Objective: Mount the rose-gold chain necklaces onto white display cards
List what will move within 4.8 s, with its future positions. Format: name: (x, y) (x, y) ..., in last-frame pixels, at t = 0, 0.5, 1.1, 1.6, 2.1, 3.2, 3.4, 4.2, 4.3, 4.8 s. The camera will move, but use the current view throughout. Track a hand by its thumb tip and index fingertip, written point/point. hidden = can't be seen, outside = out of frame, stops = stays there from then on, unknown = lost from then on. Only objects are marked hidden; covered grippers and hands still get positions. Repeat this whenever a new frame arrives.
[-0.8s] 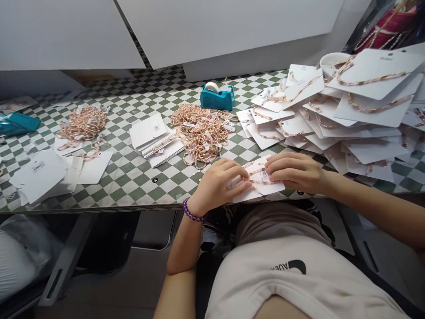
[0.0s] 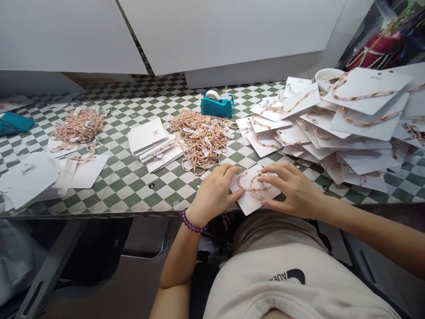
white display card: (254, 189) (249, 174) (253, 170) (253, 176) (256, 182) (253, 183) (257, 183) (257, 187) stops
rose-gold chain necklace: (254, 184) (254, 180) (265, 169) (255, 174) (258, 177) (253, 180) (256, 181) (256, 187) stops
left hand: (244, 188)/(243, 173) (243, 183)/(240, 169) (252, 185)/(248, 186) (236, 171)/(235, 173) (239, 176)/(236, 169) (258, 198)/(246, 164) (262, 201)/(255, 162) (257, 194)/(253, 181) (255, 192)/(252, 182) (249, 187)/(250, 184)
right hand: (263, 199)/(261, 184) (267, 194)/(267, 171) (265, 168)/(269, 149) (258, 175)/(254, 144) (255, 174)/(249, 153) (258, 191)/(251, 179) (259, 194)/(251, 181) (261, 192)/(262, 188) (261, 193)/(261, 188) (258, 192)/(257, 187)

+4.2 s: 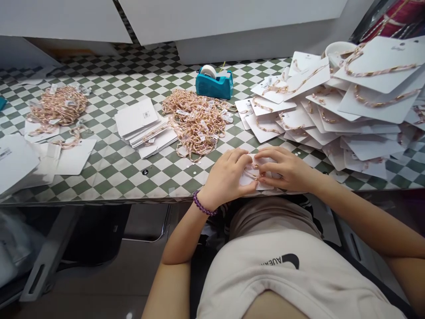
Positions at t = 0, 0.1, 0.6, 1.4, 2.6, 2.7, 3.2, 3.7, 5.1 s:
left hand: (256, 180)/(252, 167) (254, 178)/(251, 168) (247, 173)/(249, 170) (246, 174)/(250, 169) (255, 179)/(251, 163) (255, 179)/(252, 162) (247, 174)/(248, 173) stops
right hand: (260, 178)/(261, 174) (260, 179)/(260, 175) (257, 178)/(256, 174) (257, 177)/(259, 175) (258, 179)/(262, 176) (258, 178)/(263, 176) (258, 176)/(258, 174) (255, 178)/(255, 172) (258, 175)/(249, 173)

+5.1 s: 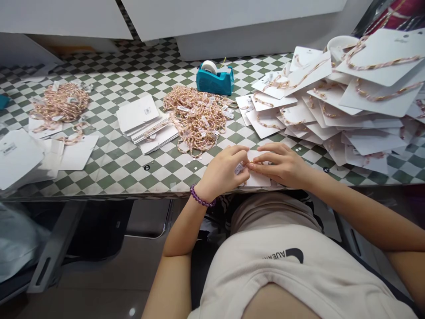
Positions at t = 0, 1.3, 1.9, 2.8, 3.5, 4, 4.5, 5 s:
left hand: (245, 167)/(248, 167) (246, 147)/(242, 152) (264, 161)/(269, 153) (256, 168)/(253, 158) (249, 167)/(251, 163) stops
right hand: (259, 171)/(250, 168) (259, 170)/(248, 168) (259, 172)/(253, 170) (258, 172)/(254, 172) (260, 171)/(251, 170) (255, 152)/(249, 146) (224, 86)/(220, 65) (212, 68)/(222, 68)

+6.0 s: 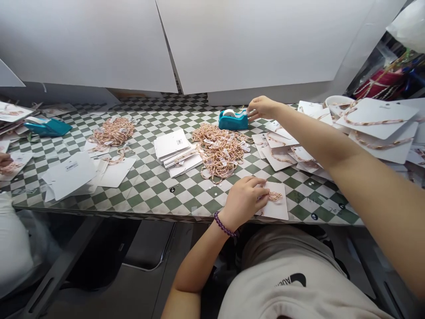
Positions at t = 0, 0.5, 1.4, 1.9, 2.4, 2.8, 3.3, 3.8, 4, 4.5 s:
strip of clear tape: (243, 113) (244, 111) (242, 112) (244, 110) (246, 113) (248, 117) (250, 113) (253, 109) (270, 88) (296, 175)
right hand: (245, 109)/(246, 108) (247, 108)/(246, 111) (244, 114)/(244, 113) (249, 109)/(247, 111) (254, 111)/(248, 115) (249, 119)/(249, 118) unknown

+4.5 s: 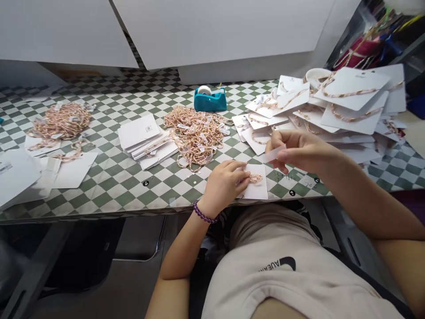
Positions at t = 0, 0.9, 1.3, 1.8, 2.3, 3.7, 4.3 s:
strip of clear tape: (270, 155) (268, 157) (261, 168) (254, 178) (247, 171) stops
right hand: (272, 155)/(282, 153) (268, 168)/(276, 172) (261, 175)/(273, 176) (260, 182)/(267, 187) (252, 181)/(259, 189) (249, 180)/(249, 178) (251, 178)/(251, 179)

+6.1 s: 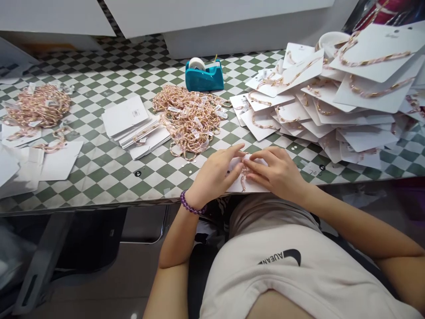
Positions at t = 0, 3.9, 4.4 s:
rose-gold chain necklace: (244, 174) (261, 184) (261, 184)
left hand: (242, 165)/(245, 145) (254, 171)/(247, 173) (247, 163)/(240, 144)

